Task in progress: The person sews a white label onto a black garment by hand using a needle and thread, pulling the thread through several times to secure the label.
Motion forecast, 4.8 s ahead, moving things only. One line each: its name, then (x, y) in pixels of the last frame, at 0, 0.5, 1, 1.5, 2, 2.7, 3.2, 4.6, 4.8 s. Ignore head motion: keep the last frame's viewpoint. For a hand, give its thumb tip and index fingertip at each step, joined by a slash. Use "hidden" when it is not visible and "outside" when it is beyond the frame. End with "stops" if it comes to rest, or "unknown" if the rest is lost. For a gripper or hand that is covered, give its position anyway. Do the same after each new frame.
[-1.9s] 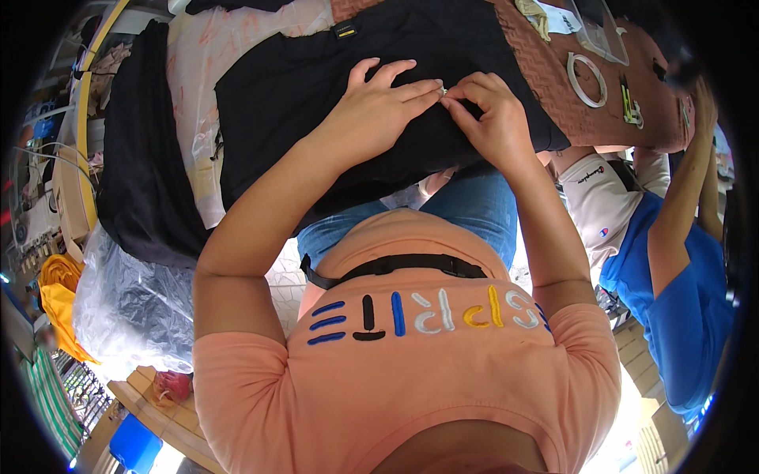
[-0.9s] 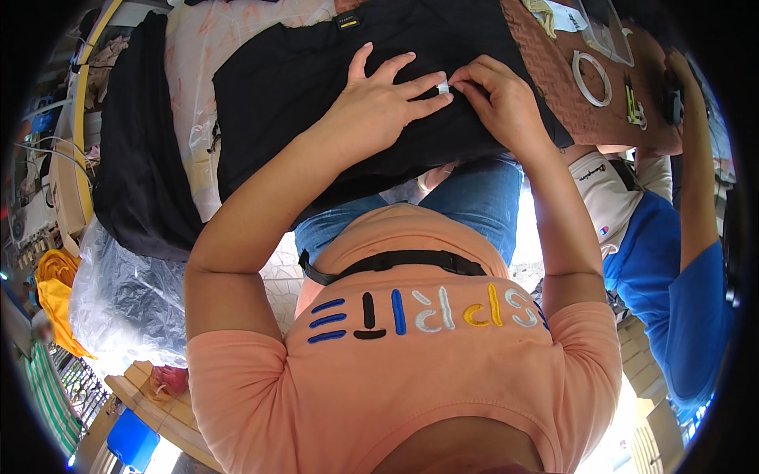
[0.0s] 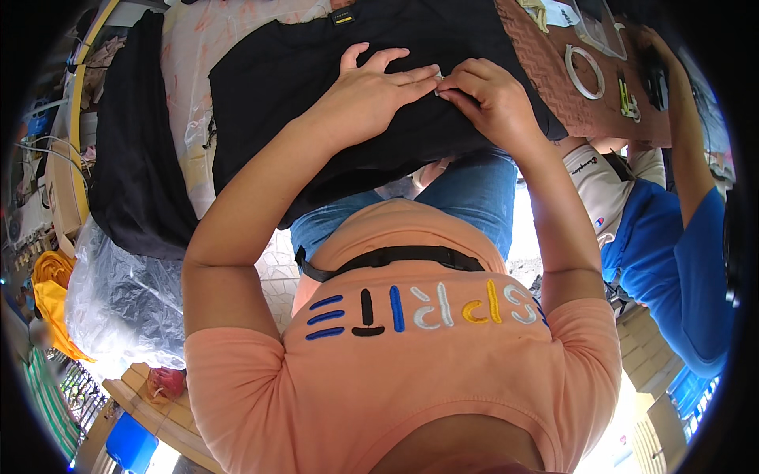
black garment with yellow neck tag: (370, 95) (370, 95) (370, 95) (370, 95) (370, 95) (358, 96) (363, 88) (384, 72) (384, 72)
left hand: (385, 92)/(434, 82) (419, 102)/(433, 87) (417, 99)/(434, 83) (411, 103)/(440, 90) (396, 98)/(438, 94) (217, 42)/(209, 43) (238, 24)/(229, 16) (399, 106)/(401, 75) (400, 106)/(404, 79)
right hand: (449, 94)/(449, 86) (449, 98)/(447, 87) (456, 99)/(447, 87) (479, 76)/(477, 69) (468, 82)/(456, 75) outside outside (556, 69)/(558, 62) (555, 69)/(557, 61)

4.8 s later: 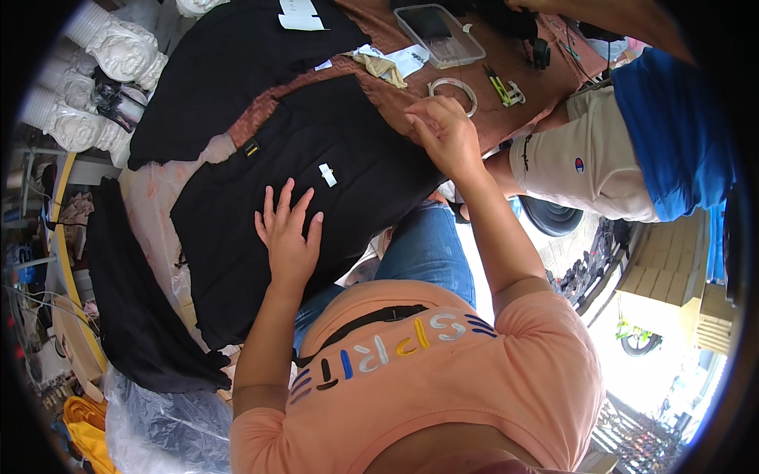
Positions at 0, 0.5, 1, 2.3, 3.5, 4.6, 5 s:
sewing needle with black thread: hidden hidden hidden hidden hidden (262, 258) (339, 164)
left hand: (317, 218)/(311, 194) (316, 218)/(311, 195) (384, 320)/(425, 272) (316, 225)/(320, 216) (319, 222)/(324, 213) (259, 265)/(266, 254) (272, 245)/(276, 238)
right hand: (415, 122)/(414, 113) (406, 127)/(408, 119) (403, 133)/(404, 126) (426, 59)/(428, 56) (448, 10)/(449, 10) (278, 259)/(254, 245) (352, 171)/(326, 151)

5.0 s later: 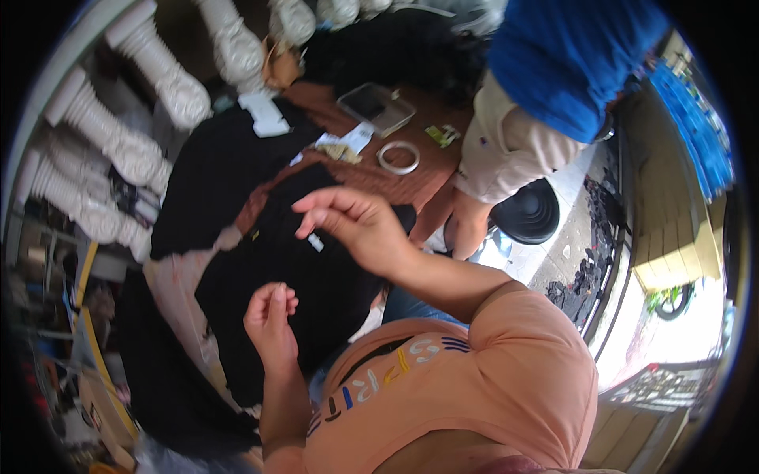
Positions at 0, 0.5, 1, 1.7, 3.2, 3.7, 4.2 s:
sewing needle with black thread: (306, 213) (346, 179) (377, 159) hidden (332, 222) (331, 225) (327, 213)
left hand: (278, 289)/(281, 284) (320, 289)/(323, 283) (325, 287)/(326, 281) (283, 278)/(281, 275) (310, 263)/(310, 246) (319, 272)/(323, 248) (302, 234)/(295, 221)
right hand: (314, 215)/(297, 207) (354, 180)/(338, 173) (389, 164)/(367, 151) (374, 277)/(366, 281) (342, 219)/(330, 218) (337, 225)/(331, 222) (332, 214)/(327, 210)

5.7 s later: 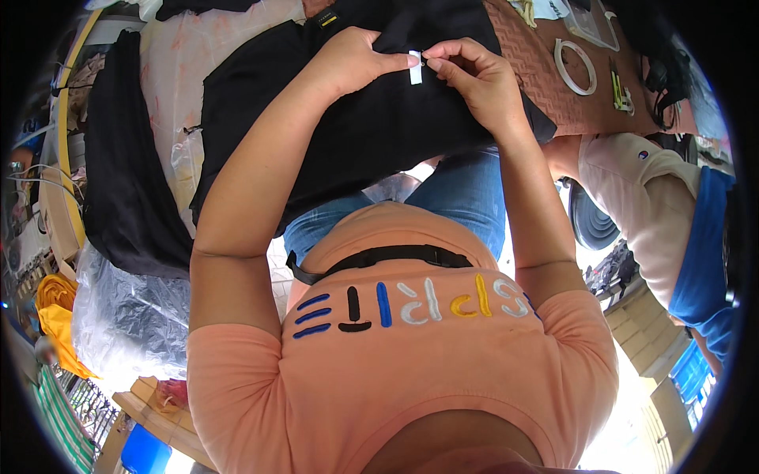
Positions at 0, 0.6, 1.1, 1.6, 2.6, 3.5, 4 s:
sewing needle with black thread: (425, 59) (432, 65) (428, 70) (428, 74) hidden hidden hidden
right hand: (434, 64)/(431, 57) (441, 69)/(437, 60) (442, 75)/(437, 68) (439, 77)/(436, 69) (393, 24)/(380, 22) (451, 42)/(430, 51) (433, 41)/(410, 40)

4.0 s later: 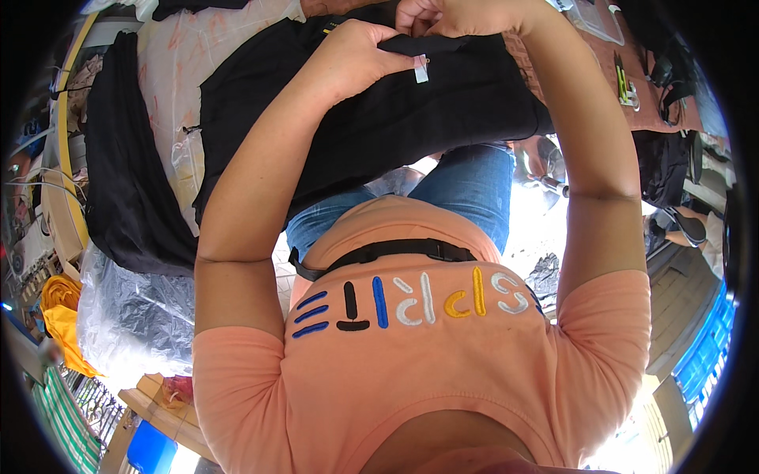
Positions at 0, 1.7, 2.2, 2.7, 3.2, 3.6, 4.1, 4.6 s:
sewing needle with black thread: hidden (590, 43) (489, 50) (434, 63) (427, 62) stops
left hand: (424, 70)/(403, 56) (422, 57)/(393, 34) (424, 58)/(395, 36) (436, 65)/(387, 31) (418, 66)/(400, 41) (419, 68)/(397, 42) (416, 68)/(397, 40) (427, 70)/(410, 49)
right hand: (433, 33)/(410, 33) (622, 51)/(629, 33) unknown

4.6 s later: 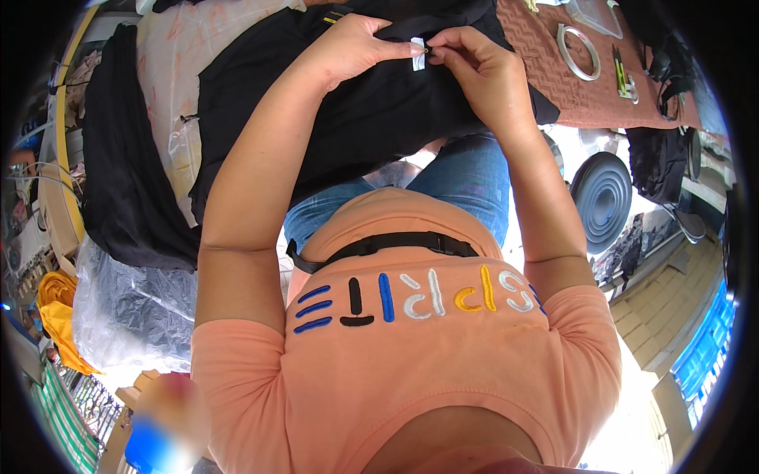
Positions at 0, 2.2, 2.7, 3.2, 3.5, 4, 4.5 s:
sewing needle with black thread: (428, 50) hidden (449, 54) (429, 54) (428, 54) (427, 55) (425, 48)
left hand: (428, 57)/(410, 38) (428, 53)/(395, 26) (431, 44)/(395, 24) (423, 51)/(406, 32) (413, 51)/(405, 44) (415, 52)/(406, 39) (415, 53)/(399, 39)

